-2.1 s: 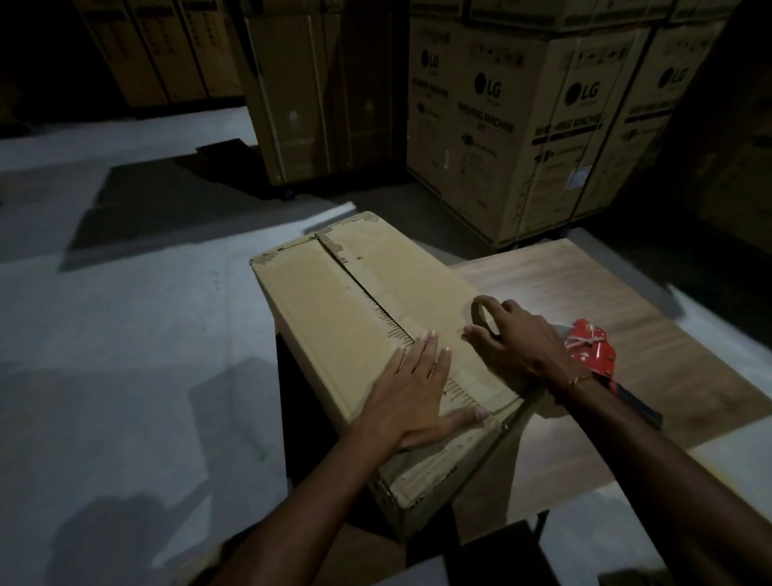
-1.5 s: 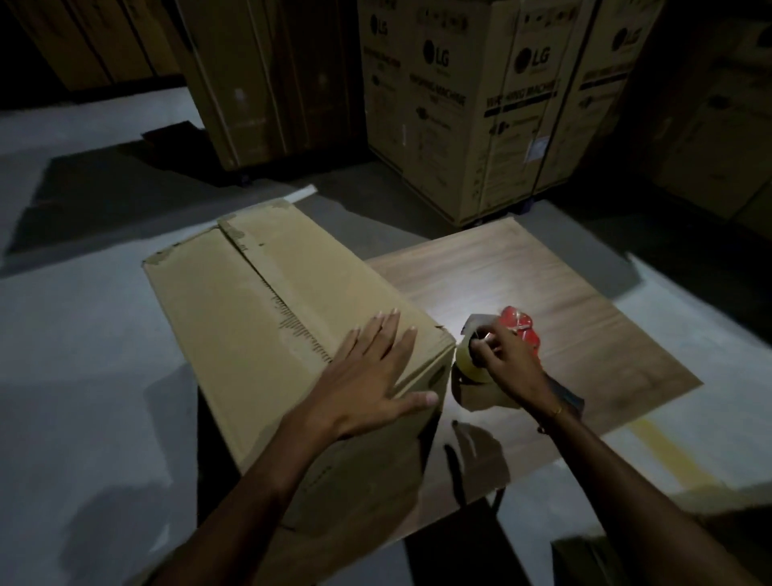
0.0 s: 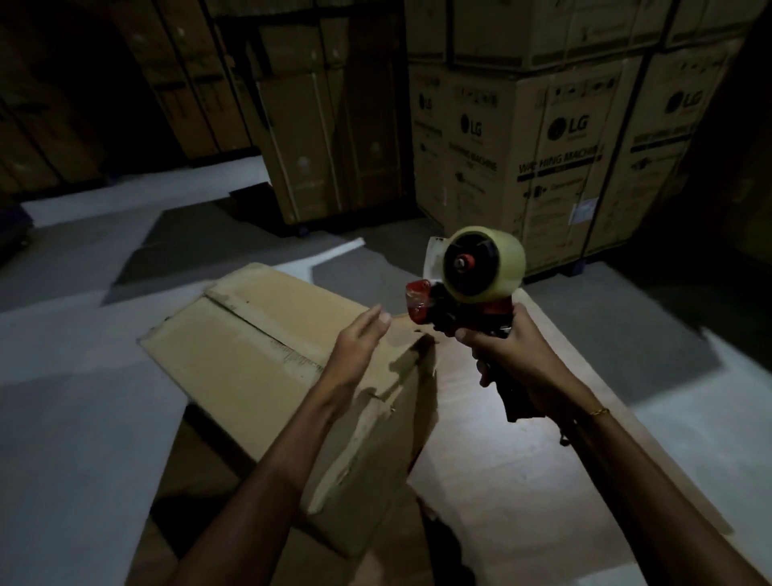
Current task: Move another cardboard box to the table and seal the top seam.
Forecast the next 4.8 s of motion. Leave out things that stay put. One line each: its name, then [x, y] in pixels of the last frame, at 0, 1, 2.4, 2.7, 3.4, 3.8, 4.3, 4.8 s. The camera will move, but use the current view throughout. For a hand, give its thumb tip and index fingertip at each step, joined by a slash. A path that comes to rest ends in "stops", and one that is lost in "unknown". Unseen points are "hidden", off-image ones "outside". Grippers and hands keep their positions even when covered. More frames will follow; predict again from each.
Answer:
brown cardboard box: [302, 381] [228, 368] [314, 405] [286, 408] stops
red and black tape dispenser: [473, 302] [200, 272] [243, 275] [235, 264] [237, 294] [258, 327] [264, 335] [268, 342]
left hand: [388, 317]/[384, 307] [185, 315]/[171, 312] [251, 351]/[249, 352] [226, 315]/[252, 345] [221, 320]/[222, 334] [215, 336]/[220, 352] [227, 337]/[226, 351] [227, 343]/[227, 362]
right hand: [459, 335]/[480, 306] [233, 290]/[245, 299] [276, 297]/[282, 296] [268, 291]/[282, 281] [286, 332]/[300, 282] [303, 363]/[310, 307] [307, 374]/[315, 320] [312, 379]/[320, 329]

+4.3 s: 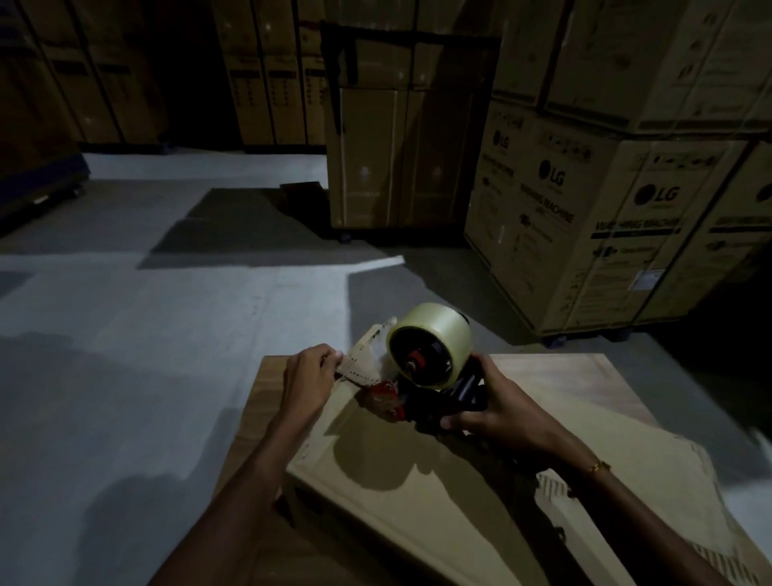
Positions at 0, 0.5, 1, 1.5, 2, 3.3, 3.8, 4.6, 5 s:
brown cardboard box: [489, 477] [489, 477] [489, 477] [489, 477] [499, 506] [512, 503] [548, 527] [561, 543] [560, 524]
red and black tape dispenser: [428, 377] [425, 383] [423, 388] [423, 390] [427, 382] [419, 375] [511, 417] [514, 422] [511, 413]
left hand: [334, 352]/[334, 369] [333, 359]/[331, 381] [333, 364]/[337, 375] [323, 354]/[328, 368] [338, 365]/[338, 378] [358, 402]/[369, 355] [379, 388]/[372, 357] [407, 397]/[379, 365] [423, 382]/[379, 352]
right hand: [443, 423]/[453, 363] [444, 428]/[454, 373] [444, 434]/[454, 368] [442, 432]/[451, 367] [449, 426]/[454, 357] [441, 417]/[449, 351] [544, 468]/[540, 395] [542, 475]/[543, 407] [536, 465]/[541, 399]

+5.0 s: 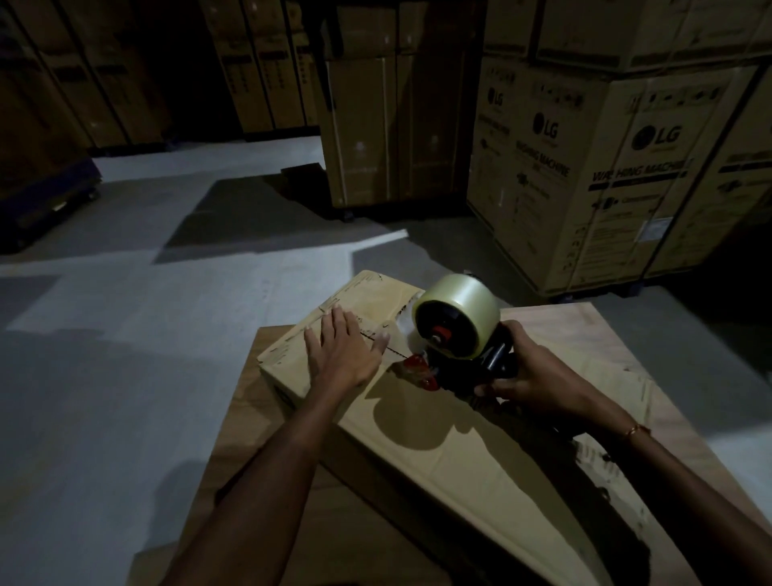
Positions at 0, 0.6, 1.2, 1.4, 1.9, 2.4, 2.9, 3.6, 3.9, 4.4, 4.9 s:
brown cardboard box: [464, 423] [458, 424] [448, 423] [441, 427] [445, 430] [448, 430] [449, 430] [446, 418] [438, 406] stops
red and black tape dispenser: [456, 347] [456, 350] [457, 350] [446, 349] [457, 354] [504, 359] [507, 374] [493, 364] [481, 349] [476, 349] [536, 374]
left hand: [385, 330]/[346, 307] [385, 338]/[354, 308] [409, 378]/[416, 351] [407, 380]/[414, 354] [398, 376]/[413, 351] [408, 375]/[410, 338] [416, 375]/[413, 340] [425, 389]/[430, 344] [424, 367]/[428, 333] [421, 369]/[426, 338] [433, 354]/[428, 330]
right hand: [478, 391]/[485, 332] [482, 394]/[484, 331] [491, 389]/[489, 335] [495, 384]/[485, 326] [508, 389]/[498, 329] [552, 399]/[542, 343] [545, 416]/[544, 355] [519, 405]/[531, 350] [512, 392]/[521, 343] [521, 383]/[518, 334] [572, 422]/[574, 379]

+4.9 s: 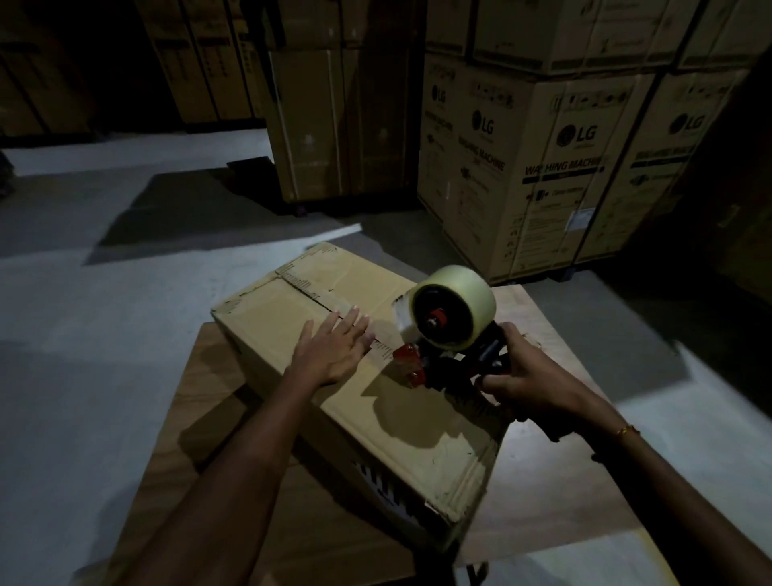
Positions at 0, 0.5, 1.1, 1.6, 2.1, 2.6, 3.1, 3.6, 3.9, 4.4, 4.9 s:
red and black tape dispenser: [451, 341] [453, 335] [450, 346] [453, 348] [467, 312] [453, 343] [454, 347] [453, 346] [457, 345] [447, 348] [493, 368]
left hand: [367, 333]/[364, 312] [367, 329]/[363, 312] [387, 365]/[397, 337] [387, 370]/[399, 335] [380, 329]/[381, 316] [386, 344]/[388, 325] [386, 366]/[402, 345] [383, 325]/[370, 328] [393, 359]/[408, 345] [392, 366]/[392, 332] [402, 358]/[393, 333]
right hand: [480, 379]/[482, 343] [485, 373]/[485, 336] [479, 385]/[483, 339] [472, 384]/[481, 338] [482, 358]/[488, 320] [480, 381]/[484, 347] [470, 383]/[483, 346] [473, 383]/[484, 345] [473, 381]/[483, 342] [477, 386]/[482, 338] [528, 411]/[528, 357]

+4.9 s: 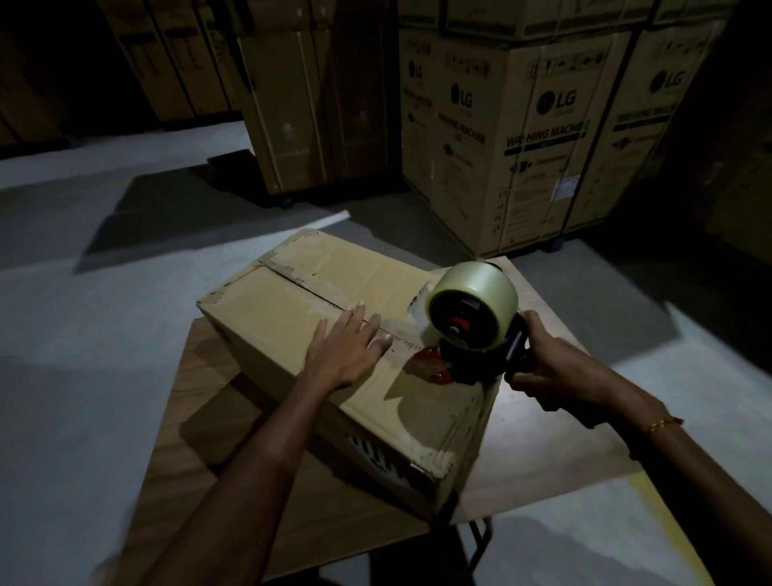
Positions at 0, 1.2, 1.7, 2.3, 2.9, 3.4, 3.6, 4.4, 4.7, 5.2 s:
brown cardboard box: [356, 356] [333, 332] stops
red and black tape dispenser: [470, 335] [422, 316] [446, 323] [453, 327] [452, 326] [453, 327] [450, 326] [467, 341] [469, 344] [462, 343]
left hand: [385, 333]/[376, 311] [367, 336]/[373, 305] [375, 324]/[369, 304] [401, 350]/[407, 338] [395, 315]/[386, 309] [427, 382]/[425, 339] [434, 382]/[419, 345] [430, 378]/[424, 363] [429, 392]/[429, 348] [419, 380]/[429, 353]
right hand: [506, 372]/[503, 320] [443, 352]/[452, 307] [482, 355]/[485, 317] [486, 367]/[492, 326] [485, 366]/[490, 322] [485, 367]/[490, 324] [484, 365]/[488, 322] [505, 383]/[513, 346] [508, 384]/[515, 347] [506, 376]/[515, 347]

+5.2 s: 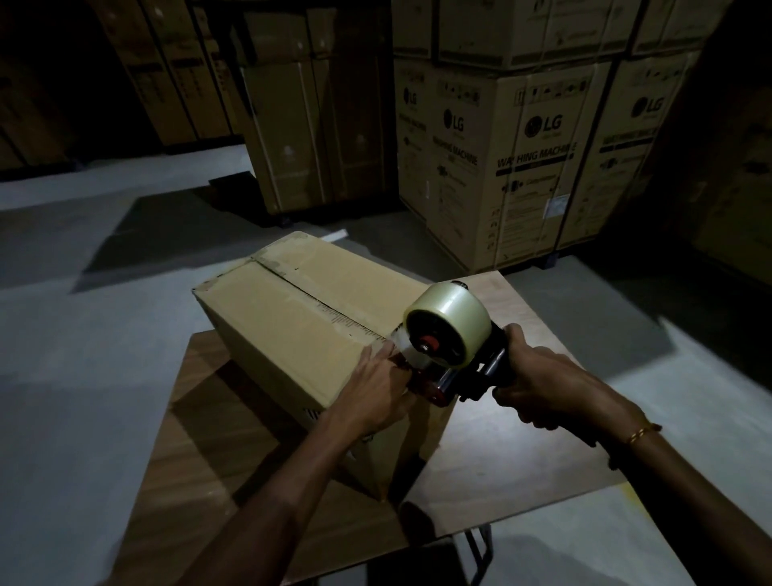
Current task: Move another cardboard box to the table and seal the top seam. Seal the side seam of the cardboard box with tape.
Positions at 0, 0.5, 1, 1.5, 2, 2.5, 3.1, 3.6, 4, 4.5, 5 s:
brown cardboard box: [328, 344] [334, 330] [330, 322] [330, 322] [330, 322] [330, 322] [330, 322] [330, 322] [330, 322] [330, 322] [338, 318]
red and black tape dispenser: [452, 349] [439, 338] [431, 329] [431, 322] [430, 319] [406, 335] [452, 372] [463, 411] [487, 405] [502, 387] [502, 387]
left hand: [412, 387]/[422, 361] [396, 369]/[415, 354] [384, 332]/[384, 292] [458, 281]/[428, 273] [465, 281]/[445, 267] [419, 299]/[398, 276] [477, 359]/[445, 303] [459, 447]/[446, 365] [476, 452]/[454, 375] [474, 430]/[462, 356] [436, 317]/[432, 320]
right hand: [494, 380]/[502, 352] [478, 380]/[487, 348] [474, 369]/[480, 337] [472, 361]/[473, 327] [469, 361]/[478, 327] [462, 352]/[455, 296] [493, 418]/[494, 360] [500, 467]/[512, 401] [519, 456]/[526, 395] [525, 372]/[516, 359] [449, 309]/[447, 310]

